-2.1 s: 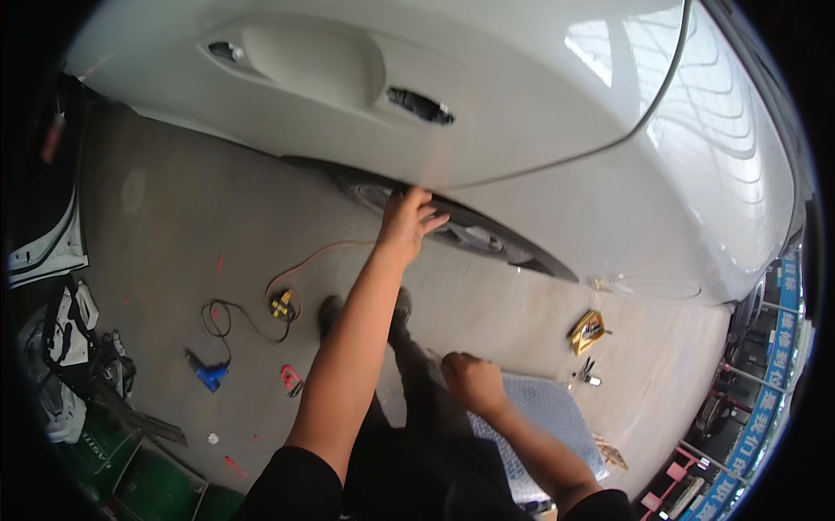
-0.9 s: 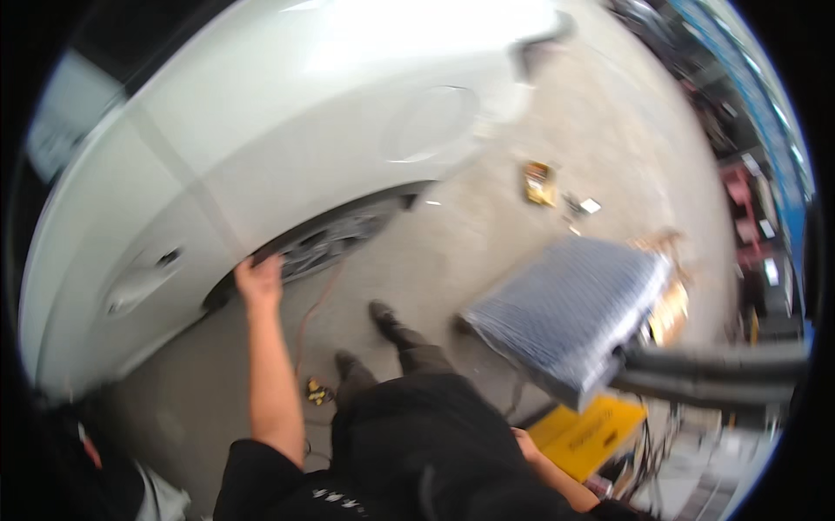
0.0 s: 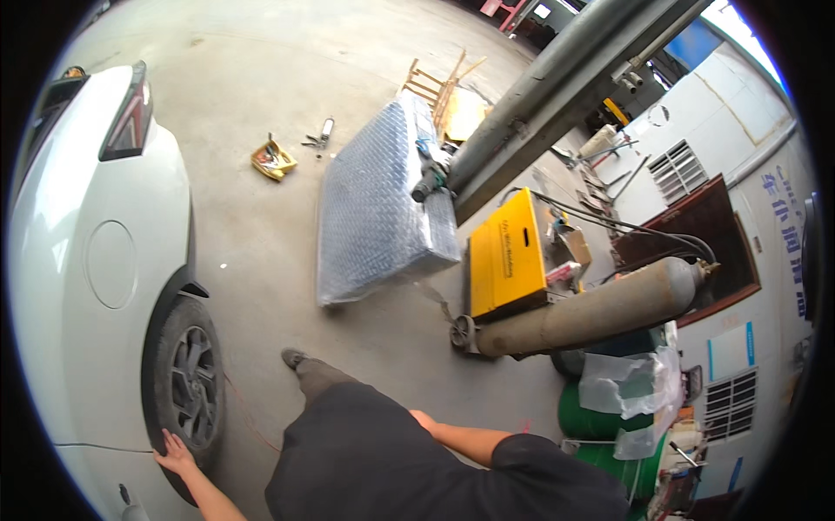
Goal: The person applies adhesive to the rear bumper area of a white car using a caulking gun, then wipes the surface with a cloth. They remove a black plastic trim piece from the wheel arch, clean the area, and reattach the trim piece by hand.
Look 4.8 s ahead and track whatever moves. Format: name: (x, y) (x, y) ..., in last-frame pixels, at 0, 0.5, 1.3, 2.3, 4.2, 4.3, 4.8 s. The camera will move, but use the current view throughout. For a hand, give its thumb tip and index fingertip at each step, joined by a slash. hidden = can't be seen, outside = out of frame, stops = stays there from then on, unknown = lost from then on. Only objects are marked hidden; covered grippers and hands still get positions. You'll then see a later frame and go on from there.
silver and black caulking gun: (324, 134) (324, 134) (324, 134) (324, 134) (319, 252) (324, 253) (329, 237)
black plastic wheel arch trim: (151, 336) (162, 352) hidden hidden (152, 365) stops
left hand: (151, 445)/(160, 435) (161, 461)/(175, 455) (229, 218)/(231, 222) (268, 151)/(265, 150) (165, 438)/(158, 430) (162, 437)/(158, 429) (160, 432)/(162, 427)
right hand: (396, 428)/(396, 423) (404, 379)/(404, 369) (317, 166)/(319, 171) (342, 130)/(341, 131) (334, 268)/(326, 264) (340, 270)/(330, 262) (352, 249)/(349, 249)

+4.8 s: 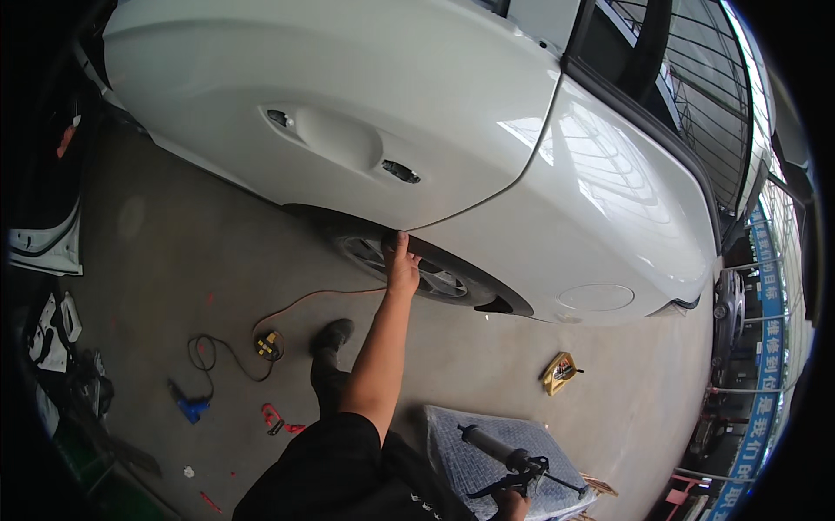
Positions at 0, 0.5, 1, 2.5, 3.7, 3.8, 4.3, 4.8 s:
silver and black caulking gun: (509, 456) (506, 451) (505, 457) (475, 447) (479, 397) (472, 393) (462, 352) (452, 338)
left hand: (402, 234)/(398, 229) (395, 233)/(416, 226) (397, 240)/(424, 230) (390, 229)/(390, 229) (385, 242)/(383, 245) (385, 244)/(385, 248) (388, 250)/(387, 253) (390, 252)/(392, 258)
right hand: (507, 490)/(507, 487) (494, 488)/(497, 488) (497, 491)/(503, 488) (477, 490)/(475, 489) (451, 488)/(454, 486) (432, 483)/(437, 480) (413, 444)/(421, 440) (398, 430)/(408, 423)

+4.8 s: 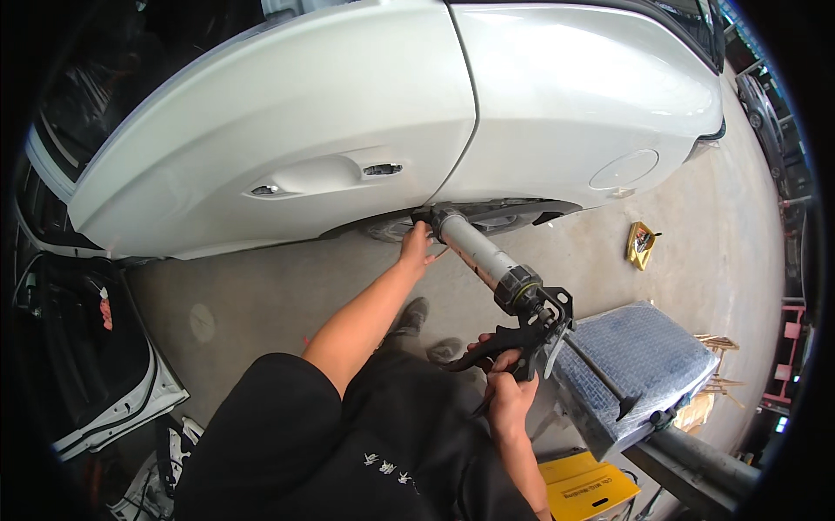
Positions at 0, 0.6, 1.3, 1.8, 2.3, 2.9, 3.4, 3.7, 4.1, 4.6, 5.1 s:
silver and black caulking gun: (504, 275) (473, 287) (444, 283) (438, 283) (428, 283) (425, 294) stops
right hand: (493, 376)/(498, 366) (434, 387)/(460, 343) (364, 362)/(402, 332) (357, 361)/(397, 333) (341, 349)/(384, 328) (339, 344)/(375, 334) (341, 336)/(373, 334) (349, 341)/(371, 340) (352, 341)/(373, 344) (341, 336)/(374, 340) (338, 337)/(390, 338)

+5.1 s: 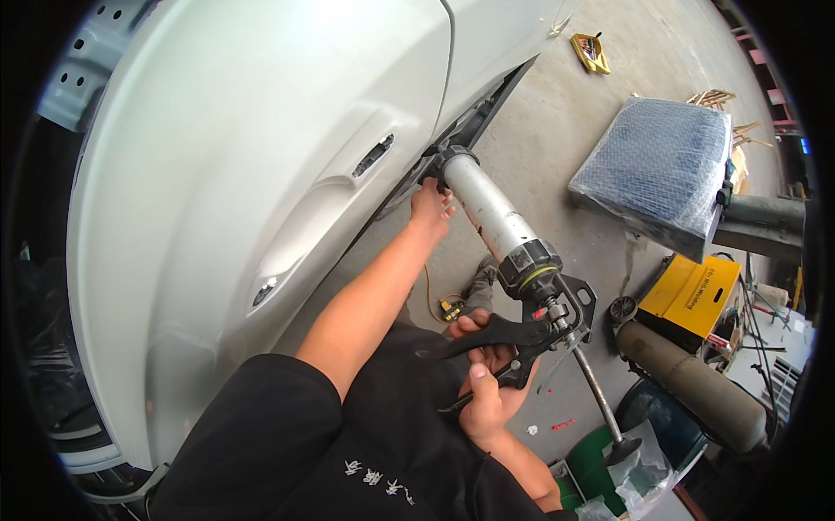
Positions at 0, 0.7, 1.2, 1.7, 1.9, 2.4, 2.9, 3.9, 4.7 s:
silver and black caulking gun: (517, 250) (542, 259) (614, 289) (631, 271) (622, 256) (664, 214) (697, 225) (639, 266) (675, 280)
black plastic wheel arch trim: (485, 113) (487, 111) (487, 111) (481, 98) (477, 95) (483, 93) (483, 98) (486, 110) (488, 109)
left hand: (434, 178)/(442, 184) (433, 177)/(442, 185) (433, 178)/(441, 184) (410, 178)/(423, 183) (400, 184)/(416, 187) (396, 189)/(411, 190) (421, 177)/(432, 183) (431, 176)/(442, 183) (422, 176)/(435, 185)
right hand: (478, 364)/(517, 317) (506, 380)/(530, 329) (553, 426)/(565, 363) (607, 325)/(612, 316) (607, 296)/(607, 293) (653, 312)/(644, 274) (600, 378)/(595, 319) (562, 421)/(586, 343) (612, 404)/(637, 354)

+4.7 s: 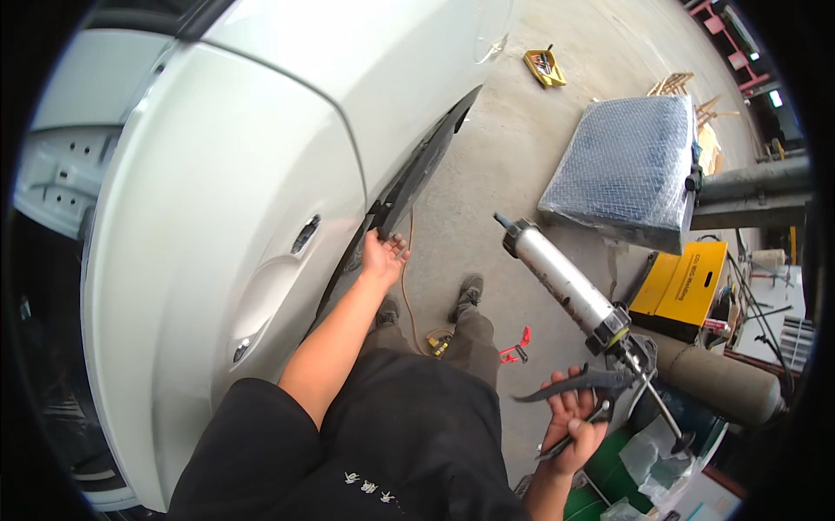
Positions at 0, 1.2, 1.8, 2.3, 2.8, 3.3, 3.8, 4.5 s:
silver and black caulking gun: (588, 309) (583, 266) (523, 234) (525, 246) (525, 246) (525, 246) hidden hidden
black plastic wheel arch trim: (432, 152) (462, 97) (462, 97) (462, 97) hidden hidden hidden hidden
left hand: (377, 228)/(390, 234) (468, 313)/(451, 310) (463, 284)/(436, 254) (480, 277)/(465, 265) (514, 235)/(506, 229) (564, 246)/(558, 243) (615, 336)/(614, 338) (608, 419)/(605, 415)
right hand: (572, 423)/(596, 371) (566, 307)/(563, 300) (521, 273)/(520, 273) (521, 349)/(516, 351) (492, 372)/(479, 370) (607, 379)/(602, 375) (700, 464)/(713, 457) (683, 475)/(682, 469)

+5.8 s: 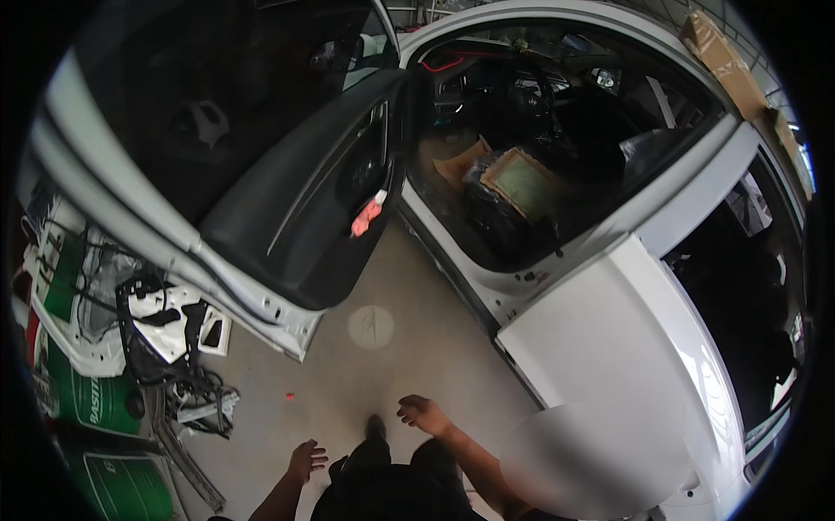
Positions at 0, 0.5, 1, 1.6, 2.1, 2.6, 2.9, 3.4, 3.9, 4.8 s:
folded white cloth: (381, 197) (381, 197) (385, 186) (416, 190) (411, 204) (416, 195) (425, 192) (431, 193) (425, 202) (365, 213)
left hand: (314, 443)/(320, 446) (344, 357)/(341, 358) (387, 241)/(372, 231) (384, 231)/(372, 222) (401, 211)/(396, 211) (415, 212)/(409, 219) (414, 200)/(419, 210) (418, 198)/(423, 210) (407, 231)/(398, 219) (384, 261)/(370, 244)
right hand: (403, 408)/(399, 404) (382, 217)/(384, 206) (377, 208)/(374, 203) (430, 202)/(434, 206) (416, 219)/(416, 226) (415, 224)/(418, 222) (421, 197)/(430, 193) (422, 207)/(427, 196) (420, 214)/(419, 215) (353, 226)/(360, 227)

